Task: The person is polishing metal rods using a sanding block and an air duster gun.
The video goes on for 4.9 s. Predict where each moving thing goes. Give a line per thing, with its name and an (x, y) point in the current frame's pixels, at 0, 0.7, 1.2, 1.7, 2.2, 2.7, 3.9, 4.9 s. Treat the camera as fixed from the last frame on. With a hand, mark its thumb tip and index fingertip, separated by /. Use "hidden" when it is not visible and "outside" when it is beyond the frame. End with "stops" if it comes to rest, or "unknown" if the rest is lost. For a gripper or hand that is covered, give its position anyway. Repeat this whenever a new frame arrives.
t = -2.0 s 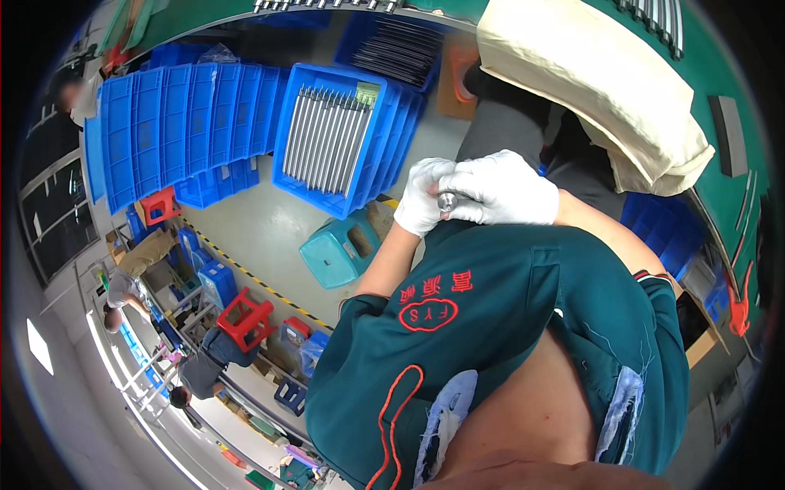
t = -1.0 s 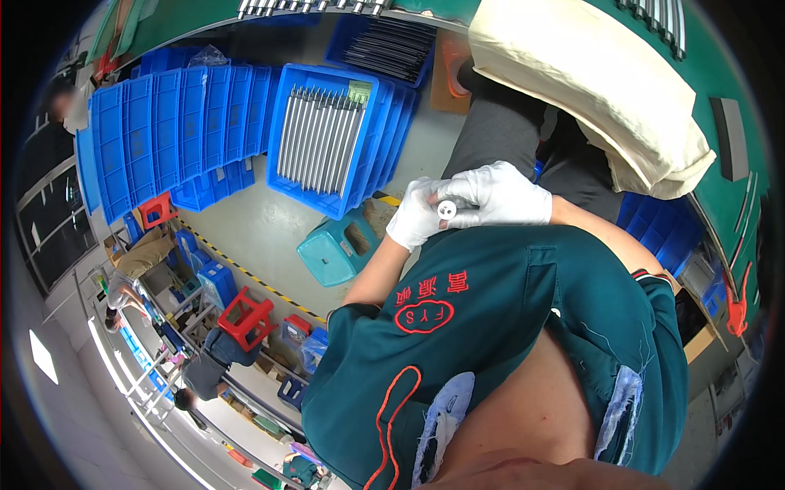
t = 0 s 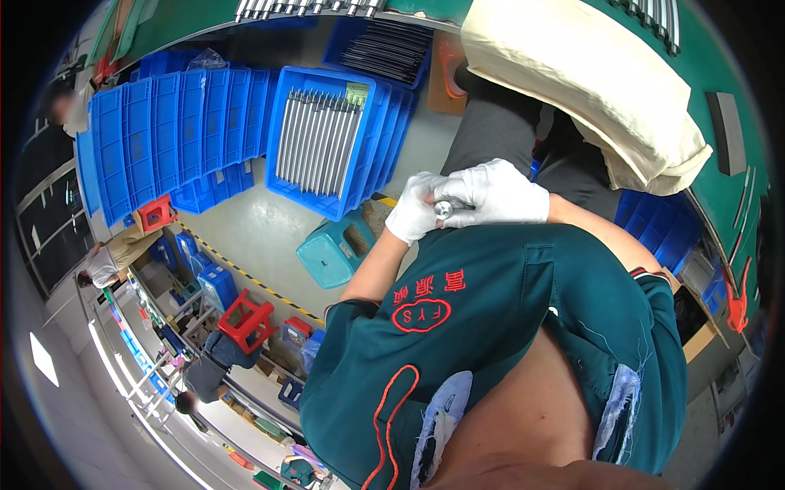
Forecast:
shiny metal rod: (443, 208) (443, 208) (466, 185) (554, 213) (532, 118) (531, 172) hidden hidden
left hand: (457, 218)/(456, 193) (464, 220)/(454, 206) (476, 194)/(473, 189) (570, 223)/(574, 202) (557, 129)/(542, 112) (540, 202)/(536, 186) unknown
right hand: (447, 223)/(434, 198) (446, 226)/(441, 203) (468, 206)/(453, 188) (513, 249)/(523, 217) (536, 92)/(545, 97) (585, 112)/(564, 163) (624, 139)/(628, 125) (618, 167)/(622, 135)

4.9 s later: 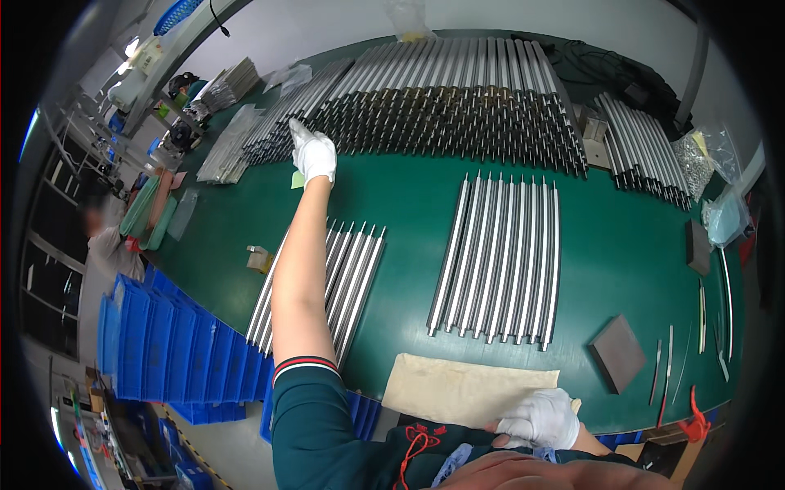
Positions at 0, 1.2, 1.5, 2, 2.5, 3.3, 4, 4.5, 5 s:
shiny metal rod: (554, 263) (554, 263) (554, 263) (559, 260) (570, 257) (575, 252) (581, 236) (586, 218) (605, 212)
gray sanding block: (617, 354) (609, 349) (634, 301) (643, 307) stops
left hand: (316, 132)/(290, 120) (351, 398)/(332, 376) (382, 408)/(370, 388) (405, 425)/(392, 402) (418, 424)/(408, 402) (422, 428)/(415, 407) (426, 431)/(426, 407) (429, 422)/(433, 402) (427, 417)/(432, 400)
right hand: (496, 446)/(496, 427) (589, 374)/(611, 343) (618, 316)/(633, 292) (557, 312)/(562, 287) (561, 305)/(579, 297) (568, 302)/(578, 272) (576, 256)/(592, 243) (576, 240)/(588, 223) (602, 209)/(597, 218)

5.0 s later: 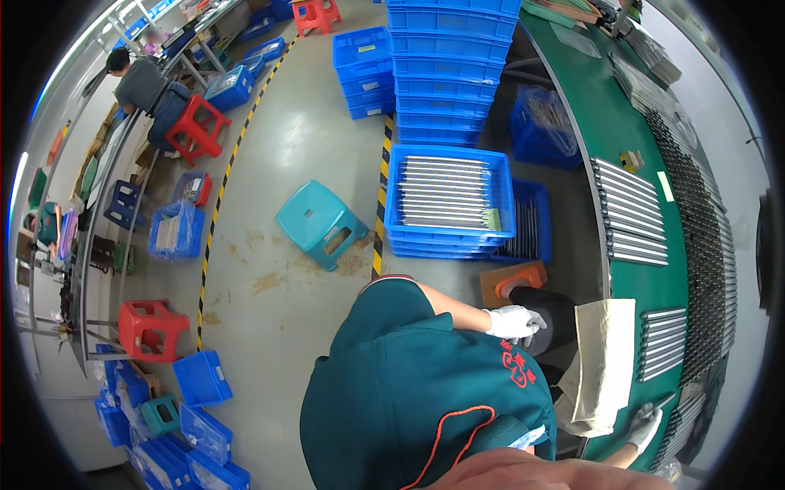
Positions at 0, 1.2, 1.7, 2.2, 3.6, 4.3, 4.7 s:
shiny metal rod: (655, 408) (572, 380) (572, 390) (579, 388) (577, 388) (555, 416) (542, 422)
left hand: (536, 328)/(544, 326) (623, 351)/(603, 366) (603, 385)/(591, 384) (607, 381)/(599, 378) (605, 382)/(599, 379) (565, 430)/(570, 429) (557, 428)/(549, 435)
right hand: (660, 404)/(654, 403) (520, 390)/(511, 399) (520, 392)/(510, 400) (542, 408)/(525, 399) (553, 403)/(534, 389) (522, 389)/(525, 386) (524, 394)/(517, 387)

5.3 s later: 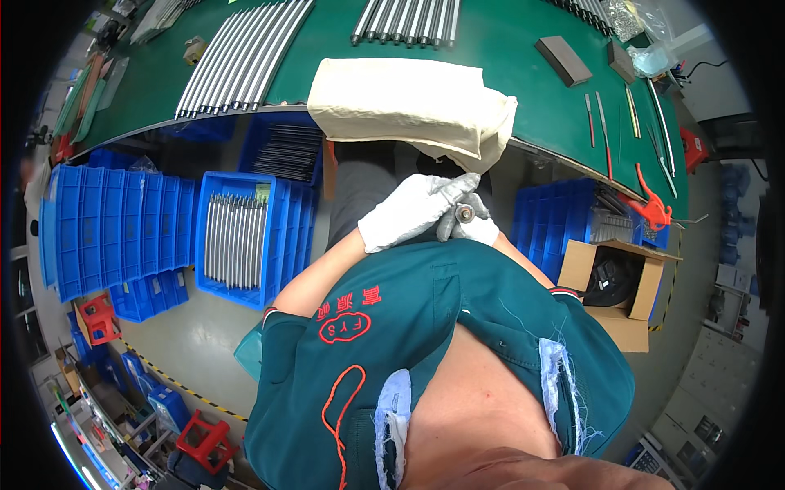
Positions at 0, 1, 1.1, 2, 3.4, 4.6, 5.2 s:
shiny metal rod: (465, 214) (388, 211) (390, 206) (439, 151) (440, 151) (431, 151) (432, 153)
gray sanding block: (563, 60) (563, 60) (563, 60) (563, 60) (563, 60) (450, 70) (421, 74)
left hand: (474, 179)/(475, 212) (416, 229)/(411, 210) (420, 223)/(415, 210) (445, 130)/(457, 152) (443, 127)/(455, 152) (422, 115)/(451, 159) (424, 116)/(449, 158)
right hand: (440, 213)/(435, 212) (503, 182)/(471, 178) (438, 229)/(439, 198) (454, 189)/(432, 216) (458, 185)/(430, 202) (452, 70)/(445, 65) (425, 76)/(418, 66)

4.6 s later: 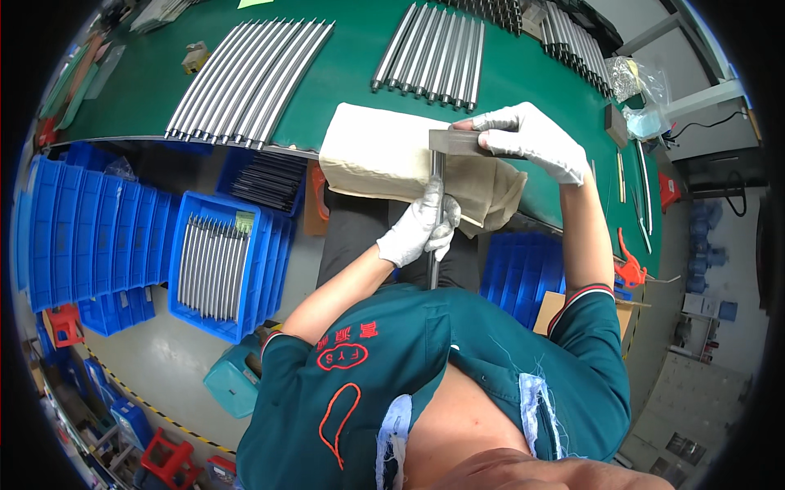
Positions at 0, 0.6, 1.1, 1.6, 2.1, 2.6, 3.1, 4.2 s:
shiny metal rod: (435, 214) (436, 216) (437, 221) (446, 218) stops
gray sanding block: (476, 143) (447, 144) (437, 152) (507, 143) (448, 154) (504, 149) (506, 151) (496, 152)
left hand: (432, 177)/(453, 222) (434, 178)/(451, 222) (449, 188)/(453, 221) (469, 196)/(465, 225) (469, 211)/(460, 231) (481, 215)/(467, 227) (475, 212)/(466, 221) (471, 218)/(466, 223)
right hand: (477, 143)/(465, 131) (449, 145)/(439, 127) (435, 152)/(427, 131) (506, 138)/(494, 132) (442, 157)/(437, 138) (498, 146)/(490, 135) (505, 150)/(494, 132) (494, 154)/(481, 134)

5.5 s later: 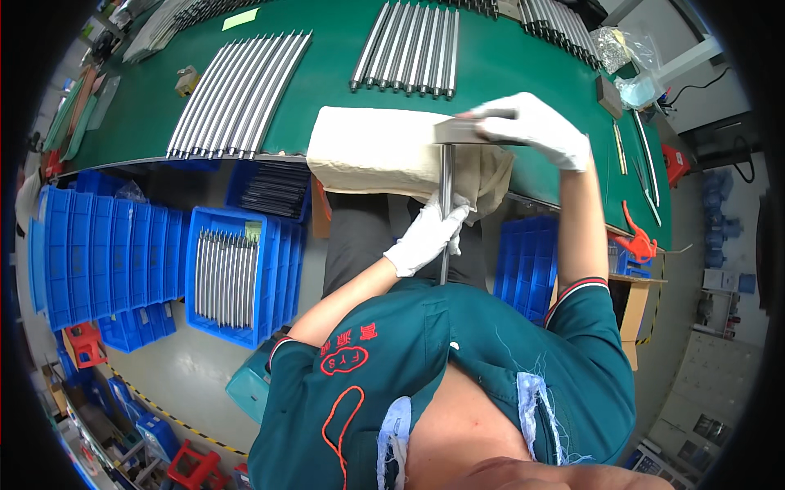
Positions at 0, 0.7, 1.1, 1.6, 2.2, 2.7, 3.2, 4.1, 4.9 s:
shiny metal rod: (446, 208) (444, 210) (445, 212) (441, 211) (380, 217) (322, 263) (342, 266) (334, 249) (334, 251)
gray sanding block: (480, 130) (540, 126) stops
red air duster gun: (639, 243) (639, 243) (639, 243) (639, 243) (639, 243) (656, 257) (456, 279) (539, 219) (624, 238)
left hand: (466, 210)/(462, 206) (462, 194)/(460, 197) (457, 193)/(460, 202) (457, 192)/(459, 202) (378, 170)/(385, 208) (338, 255)/(334, 255) (353, 264)/(344, 263) (347, 250)/(338, 260) (349, 248)/(339, 259)
right hand: (475, 131)/(464, 118) (456, 254)/(440, 244) (454, 249)/(431, 259) (454, 239)/(427, 261) (600, 250)/(596, 245) (657, 262)/(646, 252) (455, 296)/(450, 278) (536, 234)/(528, 216) (533, 243)/(530, 235)

